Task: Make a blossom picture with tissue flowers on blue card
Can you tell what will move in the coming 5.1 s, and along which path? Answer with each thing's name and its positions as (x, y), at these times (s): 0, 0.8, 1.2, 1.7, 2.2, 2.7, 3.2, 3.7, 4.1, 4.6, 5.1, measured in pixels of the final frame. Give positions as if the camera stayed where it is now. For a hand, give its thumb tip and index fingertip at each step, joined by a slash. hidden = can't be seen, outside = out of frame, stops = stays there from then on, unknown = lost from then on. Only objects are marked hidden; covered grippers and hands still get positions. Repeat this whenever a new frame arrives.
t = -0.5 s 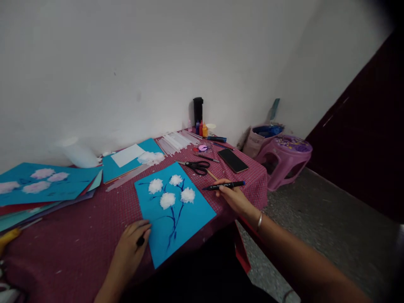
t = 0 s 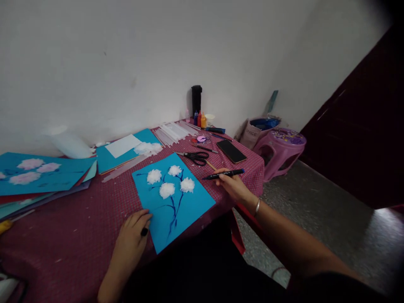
right hand: (219, 176)/(216, 174) (218, 176)/(217, 176) (218, 176)/(217, 174) (217, 178)/(214, 176) (217, 176)/(214, 174) (218, 177)/(214, 175) (223, 172)/(218, 173) (221, 174)/(222, 173) (220, 178)/(220, 174) (226, 169)/(218, 170) (225, 169)/(218, 170)

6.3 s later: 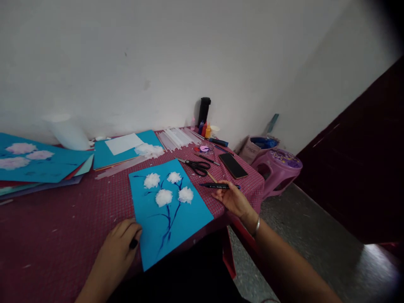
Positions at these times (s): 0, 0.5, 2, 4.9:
black marker pen: (219, 186) (235, 201) (191, 259) hidden
black marker cap: (133, 244) hidden (167, 276) hidden
right hand: (229, 183)/(221, 184) (246, 196)/(234, 195) (189, 272)/(183, 265) (180, 152)/(180, 148)

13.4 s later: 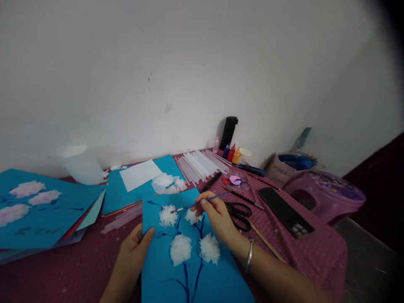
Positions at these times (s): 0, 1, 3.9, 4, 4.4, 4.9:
thin blue paintbrush: (197, 203) (200, 204) (243, 176) (233, 181) (207, 199) (201, 201)
right hand: (200, 199)/(197, 202) (196, 200)/(192, 202) (249, 167)/(246, 175) (236, 174)/(232, 180) (209, 196)/(203, 199) (203, 199)/(197, 202)

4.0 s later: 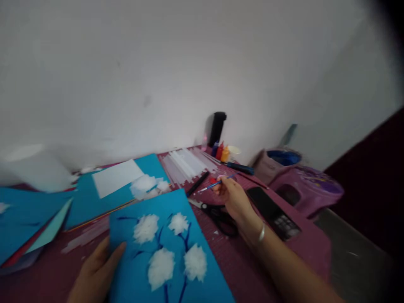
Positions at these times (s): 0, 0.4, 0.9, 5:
blue card with white tissue blossoms: (167, 277) (164, 283) (164, 282) (160, 285)
thin blue paintbrush: (216, 184) (185, 207) (178, 211) (229, 173)
left hand: (126, 242)/(125, 234) (120, 247)/(120, 232) (121, 246)/(123, 233) (116, 247)/(112, 238)
right hand: (218, 176)/(215, 183) (186, 205)/(181, 207) (179, 209)/(173, 212) (234, 170)/(234, 173)

